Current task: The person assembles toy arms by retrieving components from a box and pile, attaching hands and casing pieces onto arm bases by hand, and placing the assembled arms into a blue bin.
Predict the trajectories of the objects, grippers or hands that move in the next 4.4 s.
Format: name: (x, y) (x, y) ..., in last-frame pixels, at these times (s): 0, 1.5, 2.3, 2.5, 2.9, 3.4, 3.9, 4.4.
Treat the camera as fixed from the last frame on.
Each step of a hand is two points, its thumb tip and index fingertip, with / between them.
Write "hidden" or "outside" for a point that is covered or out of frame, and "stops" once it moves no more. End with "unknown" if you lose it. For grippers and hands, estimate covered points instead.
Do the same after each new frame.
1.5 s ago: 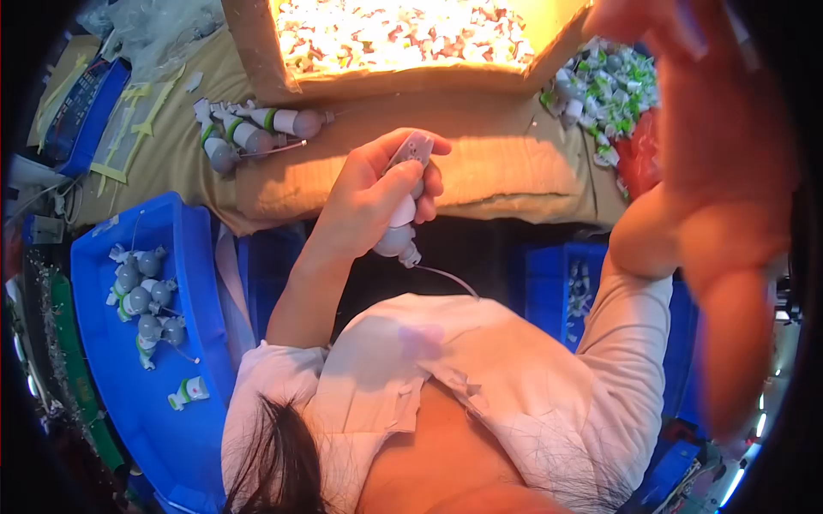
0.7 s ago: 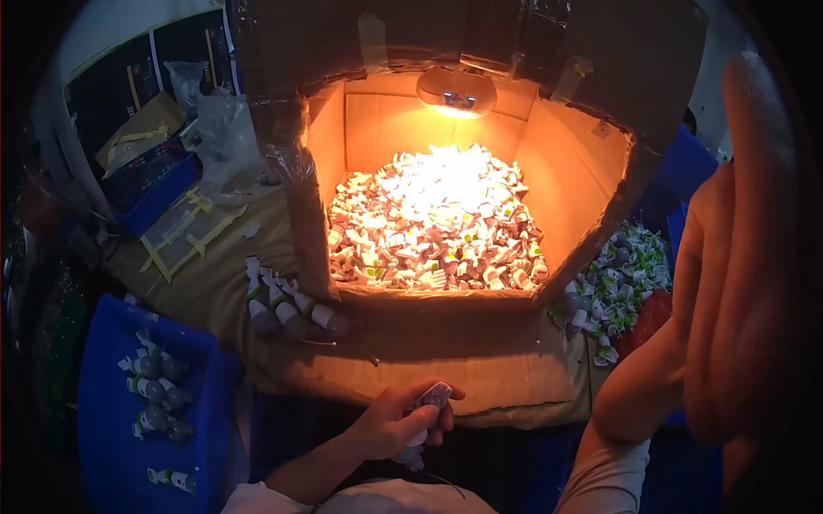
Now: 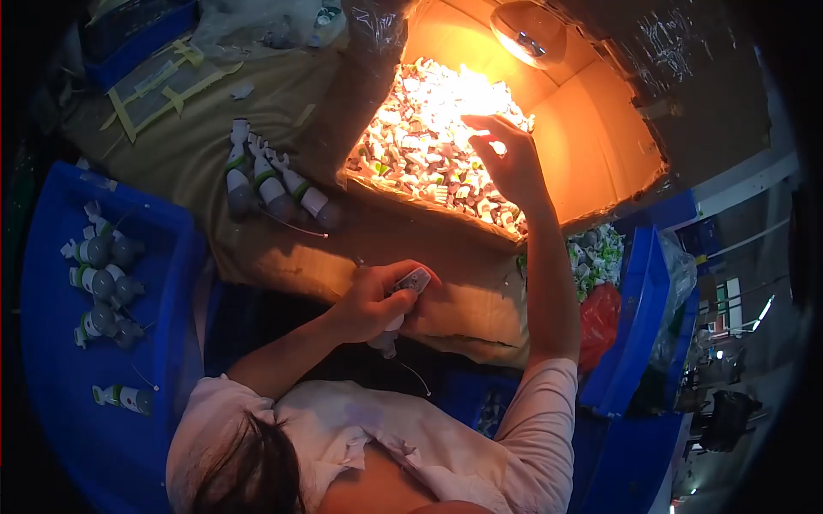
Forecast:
gray and white toy arm base with wire: (396, 315) (405, 318) (375, 292) (385, 308) (409, 335) (410, 352) (419, 339) (435, 331)
white toy hand: hidden hidden hidden hidden (483, 287) (483, 295) (480, 286) (468, 294)
left hand: (419, 296)/(435, 288) (423, 292)/(441, 281) (390, 262)/(411, 252) (400, 277)/(425, 269) (430, 303)/(453, 298) (442, 324)/(455, 328) (447, 318)/(460, 316) (446, 330)/(457, 324)
right hand: (474, 140)/(467, 120) (516, 155)/(517, 154) (485, 120)/(473, 120) (489, 153)/(476, 150) (472, 298)/(463, 290) (487, 305)/(460, 308) (464, 308)/(463, 293) (474, 296)/(461, 279)

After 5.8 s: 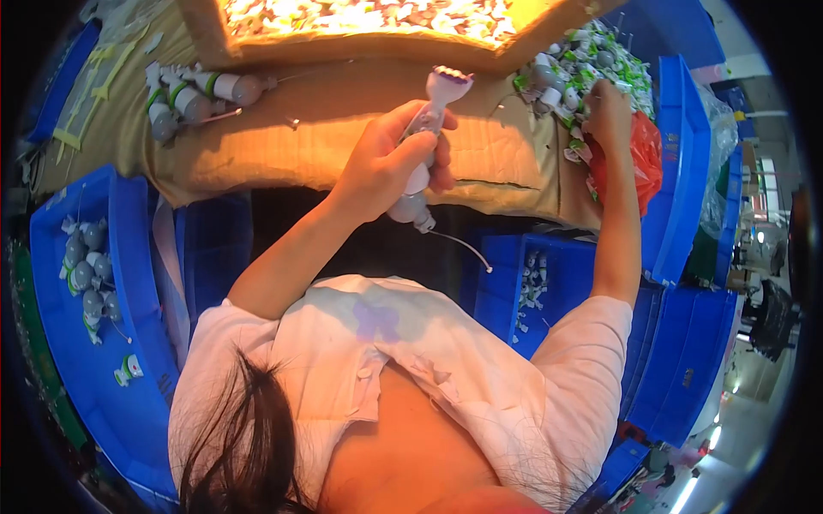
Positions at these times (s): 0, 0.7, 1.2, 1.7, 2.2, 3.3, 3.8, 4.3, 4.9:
gray and white toy arm base with wire: (417, 172) (365, 150) (356, 167) (368, 140) (374, 159) (324, 83) (271, 107) stops
white toy hand: (447, 86) (387, 55) (392, 57) (415, 65) (439, 99) (352, 61) (348, 68) (344, 74) (344, 74)
white and green casing piece: hidden (413, 118) (378, 126) (394, 125) (394, 143) (331, 79) (319, 83) (309, 87) (309, 87)
gray and white toy arm base with wire: hidden hidden hidden hidden hidden hidden (597, 91) (466, 141) (400, 142)
left hand: (433, 135)/(451, 131) (382, 110)/(401, 99) (328, 93)/(408, 107) (397, 148)/(417, 118) (421, 149)/(412, 137) (341, 88)/(321, 80) (393, 93)/(383, 58) (399, 76)/(446, 71) (333, 84)/(399, 45)
right hand: (591, 99)/(595, 94) (423, 131)/(420, 98) (393, 149)/(387, 113) (406, 155)/(405, 116) (448, 131)/(457, 73) (544, 62)/(557, 56) (619, 97)/(599, 80) (503, 125)/(459, 114) (438, 134)/(384, 142)

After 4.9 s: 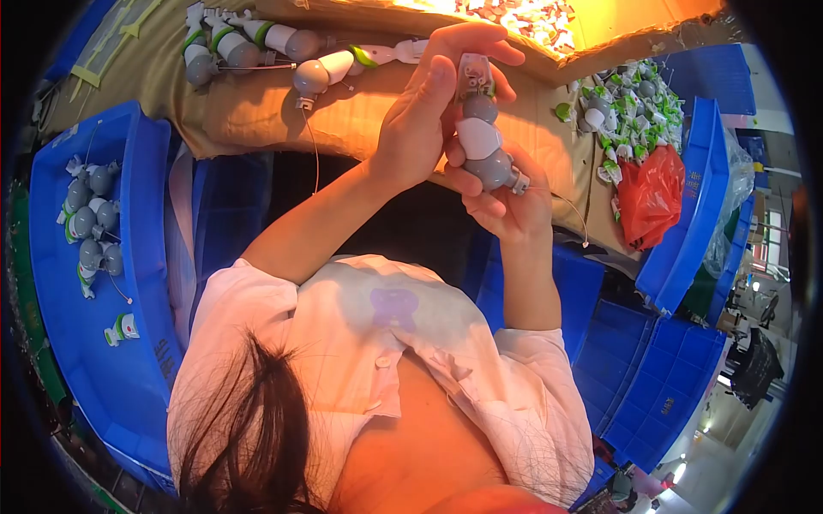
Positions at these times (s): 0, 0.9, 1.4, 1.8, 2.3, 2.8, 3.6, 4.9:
gray and white toy arm base with wire: (478, 132) (466, 176) (463, 152) (459, 172) (463, 158) (440, 166) (399, 136) (349, 86)
left hand: (440, 59)/(502, 39) (501, 133)/(523, 105) (494, 127)/(505, 107) (497, 130)/(522, 117) (487, 135)/(509, 117) (481, 118)/(507, 128) (448, 100)/(467, 112) (366, 32)/(403, 16)
right hand: (508, 132)/(453, 129) (544, 128)/(550, 94) (517, 123)/(524, 119) (513, 133)/(510, 123) (497, 119)/(508, 110) (524, 124)/(515, 110) (514, 105)/(467, 90) outside

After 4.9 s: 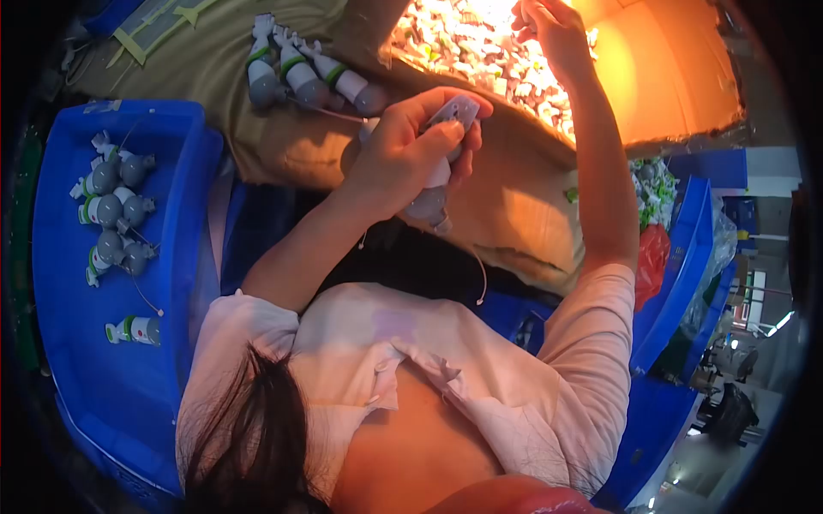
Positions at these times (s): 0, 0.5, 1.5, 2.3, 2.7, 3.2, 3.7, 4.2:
gray and white toy arm base with wire: (435, 170) (468, 230) (438, 196) (447, 198) (483, 208) (500, 218) (504, 222) (511, 239)
white toy hand: (529, 15) (569, 140) hidden hidden hidden hidden hidden hidden
white toy hand: hidden hidden hidden hidden (575, 178) (556, 175) (552, 163) (563, 184)
left hand: (461, 128)/(490, 119) (504, 191)/(524, 187) (462, 164)/(481, 159) (481, 157)/(502, 155) (511, 192)/(531, 183) (512, 216)/(524, 201) (532, 195)/(536, 194) (538, 214)/(546, 212)
right hand: (526, 5)/(522, 8) (572, 145)/(557, 124) (529, 10)/outside (558, 74)/(547, 72) (549, 182)/(548, 164) (539, 196)/(543, 174) (588, 191)/(589, 181) (614, 197)/(620, 187)

